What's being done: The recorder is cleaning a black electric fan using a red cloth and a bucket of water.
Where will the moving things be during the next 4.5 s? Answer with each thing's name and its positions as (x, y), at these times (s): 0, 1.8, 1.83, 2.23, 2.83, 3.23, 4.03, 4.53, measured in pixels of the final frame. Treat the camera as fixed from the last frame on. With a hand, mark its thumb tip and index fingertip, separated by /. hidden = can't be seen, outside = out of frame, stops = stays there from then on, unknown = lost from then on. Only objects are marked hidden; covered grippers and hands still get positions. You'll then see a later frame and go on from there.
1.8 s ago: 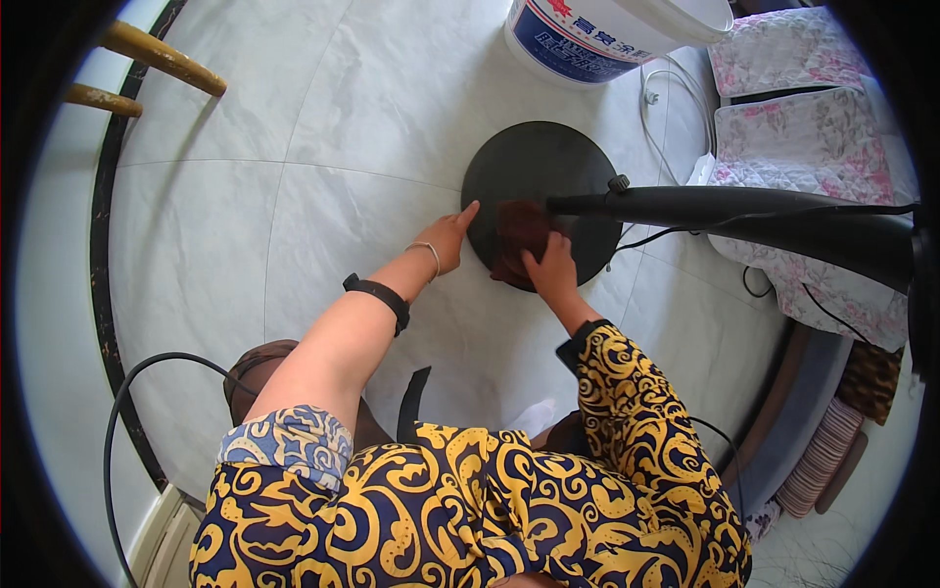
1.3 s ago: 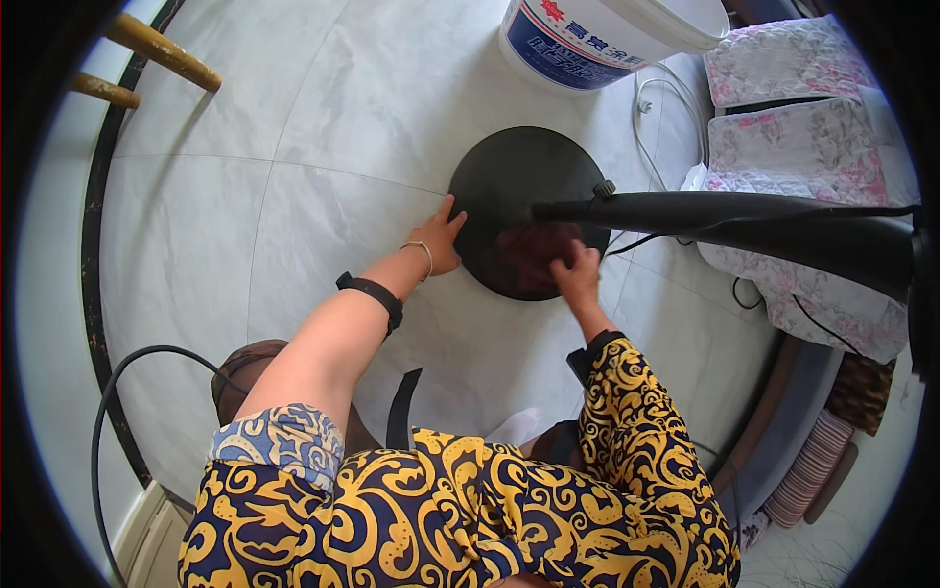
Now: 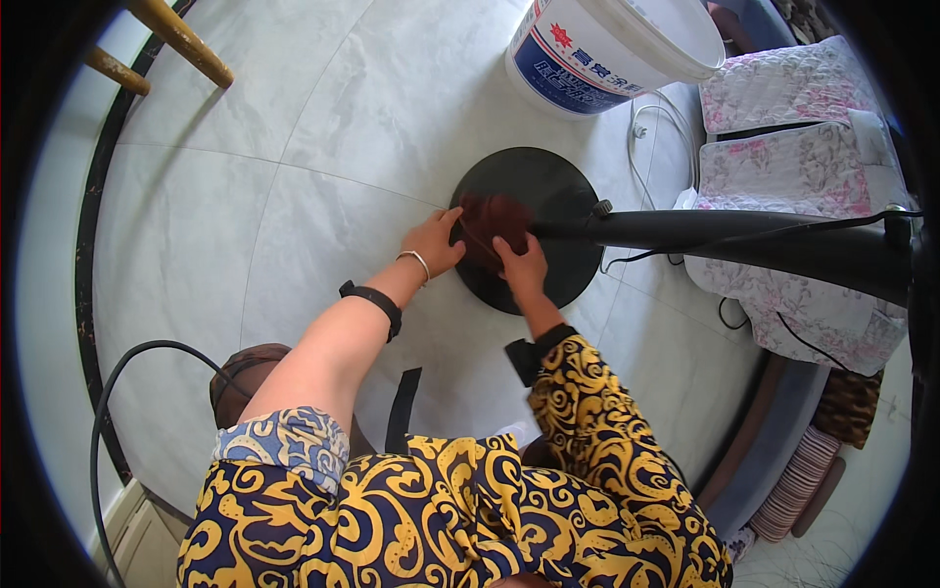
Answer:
dark red cloth: (493, 223) (586, 234) (588, 234) (574, 164) (545, 193) (532, 225) (544, 217) (504, 248)
left hand: (458, 248)/(465, 209) (579, 233)/(602, 230) (580, 233)/(602, 231) (566, 171)/(581, 152) (528, 204)/(561, 174) (511, 238)/(542, 213) (530, 221)/(555, 197) (514, 279)/(526, 241)
right hand: (498, 233)/(519, 227) (645, 222)/(658, 221) (645, 223)/(657, 221) (642, 227)/(656, 224) (633, 215)/(642, 220) (640, 216)/(649, 221) (638, 214)/(651, 219) (644, 208)/(649, 213)

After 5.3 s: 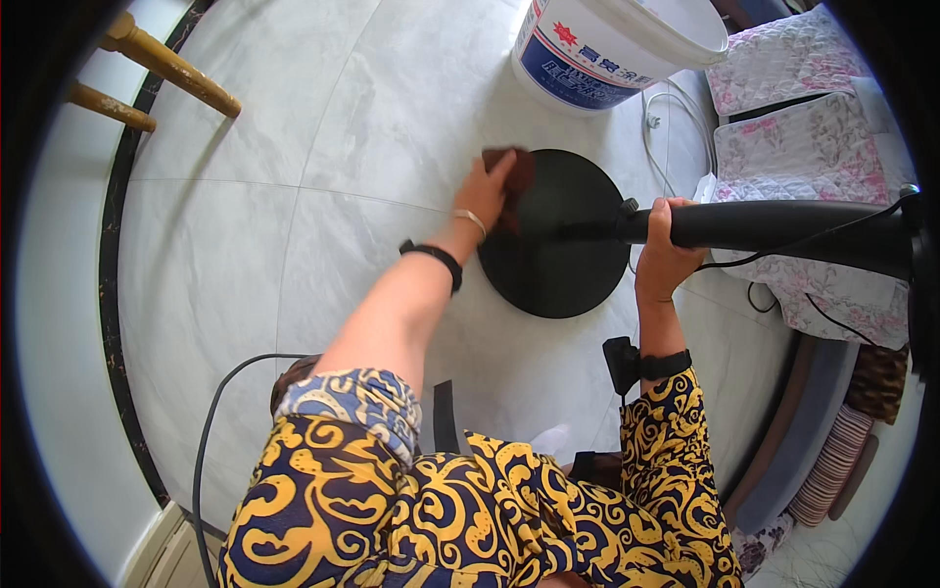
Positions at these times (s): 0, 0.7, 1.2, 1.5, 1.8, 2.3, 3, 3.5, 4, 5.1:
dark red cloth: (510, 179) (496, 254) (469, 192) (461, 245) (521, 318) (547, 326) (593, 222) (590, 177) (596, 273) (618, 285)
left hand: (499, 182)/(511, 148) (481, 276)/(499, 238) (457, 217)/(440, 178) (473, 262)/(452, 233) (527, 314)/(529, 305) (527, 228)/(529, 166) (586, 212)/(582, 178) (588, 221)/(583, 188) stops
right hand: (659, 195)/(670, 197) (646, 188)/(662, 192) (638, 177)/(656, 179) (638, 177)/(655, 179) (582, 200)/(614, 186) (543, 324)/(538, 302) (591, 253)/(590, 232) (584, 190)/(594, 181) (601, 269)/(612, 262) (616, 312)/(616, 301)

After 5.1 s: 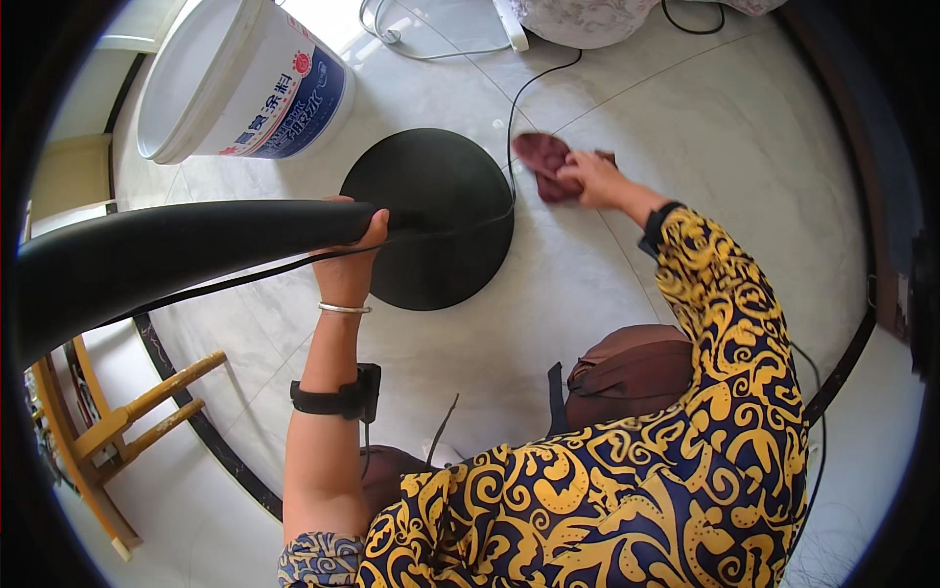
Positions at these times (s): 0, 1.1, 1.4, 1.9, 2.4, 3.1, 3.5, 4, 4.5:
dark red cloth: (551, 165) (506, 213) (421, 233) (457, 279) (414, 222) (557, 151) (543, 215) (490, 119) (538, 244)
left hand: (386, 211)/(354, 201) (390, 205)/(359, 196) (389, 207)/(358, 197) (395, 223)/(371, 185) (388, 247)/(373, 182) (398, 213)/(371, 187) (390, 206)/(362, 194) (389, 213)/(363, 209) (377, 237)/(333, 182)
right hand: (577, 188)/(564, 180) (523, 219)/(507, 211) (430, 250)/(405, 248) (485, 297)/(465, 278) (426, 224)/(428, 193) (554, 157)/(558, 131) (535, 200)/(532, 191) (486, 132)/(478, 117) (548, 254)/(529, 247)

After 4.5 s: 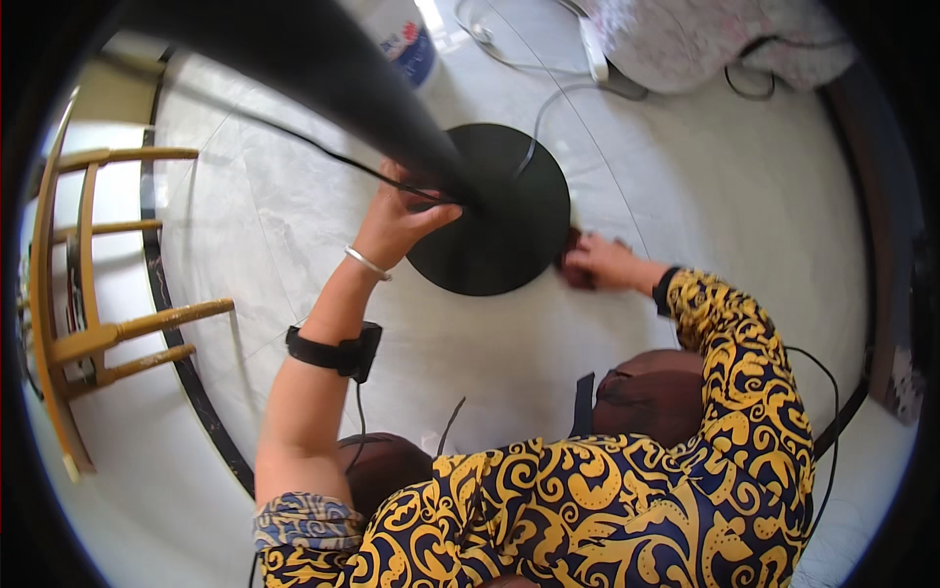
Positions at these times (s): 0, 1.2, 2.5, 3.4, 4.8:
dark red cloth: (579, 260) (432, 300) (389, 371) (432, 249) (291, 261)
left hand: (454, 206)/(422, 144) (355, 401)/(354, 392) (375, 372)/(353, 335) (447, 246)/(425, 203) (312, 248)/(277, 247)
right hand: (586, 272)/(570, 262) (427, 299)/(410, 270) (412, 374)/(398, 345) (502, 160)/(517, 132) (522, 162)/(538, 137)

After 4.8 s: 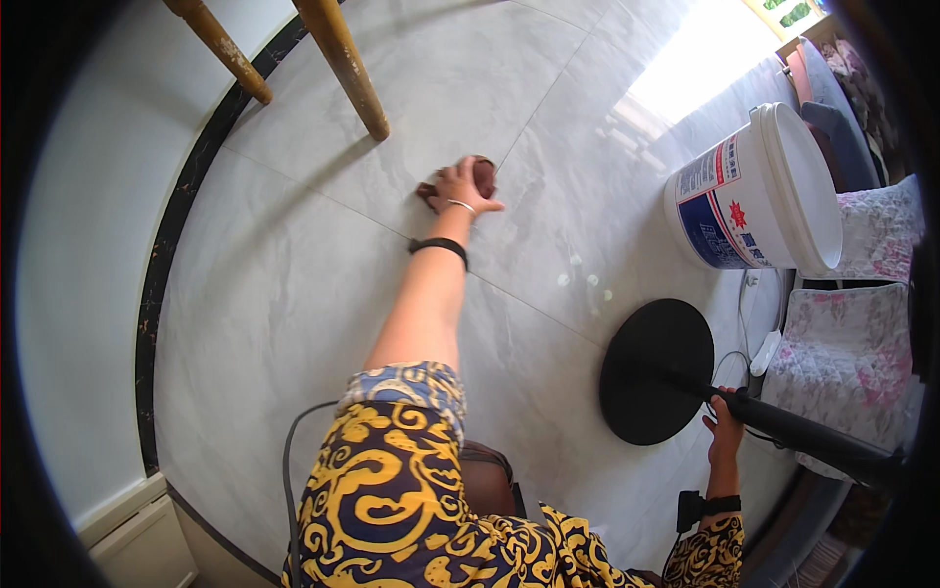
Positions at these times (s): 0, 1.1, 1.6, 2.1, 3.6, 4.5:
dark red cloth: (464, 182) (545, 501) (568, 542) (446, 576) (443, 571) (441, 569)
left hand: (498, 203)/(468, 155) (538, 515)/(560, 496) (571, 559)/(584, 522) outside/(452, 559) (447, 584)/(450, 555) (447, 580)/(450, 551)
right hand: (716, 393)/(726, 384) (703, 376)/(712, 370) (623, 471)/(620, 468) (551, 427)/(558, 408) (552, 395)/(558, 376) (568, 440)/(570, 430)

